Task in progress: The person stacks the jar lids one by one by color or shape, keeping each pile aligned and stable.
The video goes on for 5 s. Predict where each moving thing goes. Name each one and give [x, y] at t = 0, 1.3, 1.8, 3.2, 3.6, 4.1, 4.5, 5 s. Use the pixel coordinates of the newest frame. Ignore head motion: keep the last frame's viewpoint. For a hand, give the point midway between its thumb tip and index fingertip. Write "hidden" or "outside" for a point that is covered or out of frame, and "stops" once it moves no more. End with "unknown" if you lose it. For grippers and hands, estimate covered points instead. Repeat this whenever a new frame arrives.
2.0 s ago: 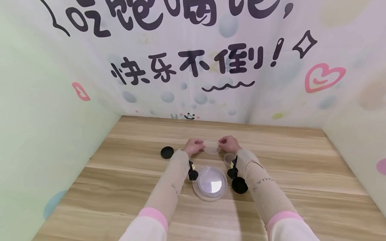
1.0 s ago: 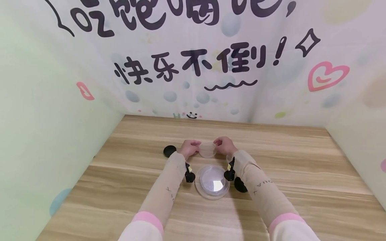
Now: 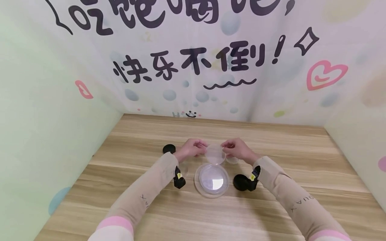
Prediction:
large clear plastic lid: [215, 155] [212, 177] stops
left hand: [206, 148] [205, 169] [205, 169] [172, 155] [171, 161] [170, 164] [171, 163] [174, 157]
right hand: [222, 149] [218, 169] [218, 170] [189, 154] [184, 158] [184, 162] [184, 163] [187, 156]

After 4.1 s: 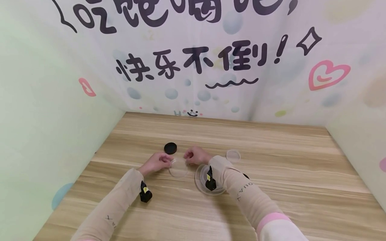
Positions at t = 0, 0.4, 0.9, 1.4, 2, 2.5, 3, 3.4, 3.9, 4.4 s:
medium clear plastic lid: [179, 167] [179, 168] [182, 163] [193, 159] [211, 168] [213, 175] stops
left hand: [171, 162] [172, 161] [175, 156] [186, 152] [204, 160] [207, 166] [207, 166] [207, 166] [208, 165] [208, 159]
right hand: [185, 161] [185, 161] [188, 154] [199, 151] [217, 160] [221, 167] [221, 167] [221, 167] [221, 166] [227, 162]

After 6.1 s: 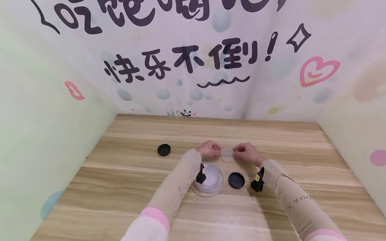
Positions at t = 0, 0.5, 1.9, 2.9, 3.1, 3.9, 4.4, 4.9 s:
small clear plastic lid: [227, 155] [227, 155] [218, 152] [210, 167] [209, 170] [207, 174] stops
left hand: [220, 152] [221, 154] [213, 149] [206, 161] [205, 164] [202, 169] stops
right hand: [233, 152] [231, 153] [223, 148] [214, 161] [213, 164] [211, 168] stops

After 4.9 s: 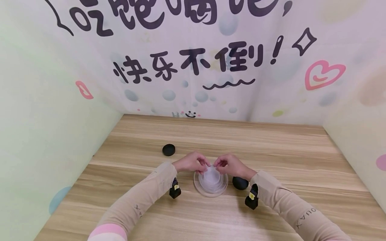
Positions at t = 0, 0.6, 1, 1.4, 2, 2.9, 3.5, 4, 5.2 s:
left hand: [207, 169] [208, 165] [201, 161] [193, 153] [178, 146] [162, 146] [163, 148] [164, 149] [167, 146]
right hand: [215, 168] [216, 167] [217, 166] [211, 162] [194, 152] [177, 145] [174, 147] [174, 150] [177, 145]

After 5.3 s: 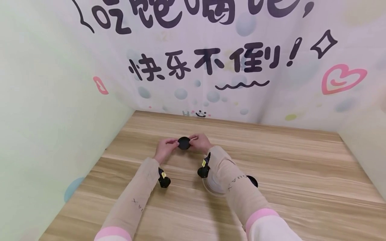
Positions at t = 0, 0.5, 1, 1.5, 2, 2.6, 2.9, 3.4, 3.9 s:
small black lid: [184, 143] [196, 133] [217, 130] [237, 139] [249, 154] [253, 169] [253, 173] [253, 179] hidden
left hand: [179, 142] [190, 132] [210, 129] [230, 139] [242, 152] [246, 165] [246, 169] [246, 173] unknown
right hand: [188, 141] [199, 130] [221, 126] [241, 135] [253, 149] [258, 165] [257, 170] [257, 174] unknown

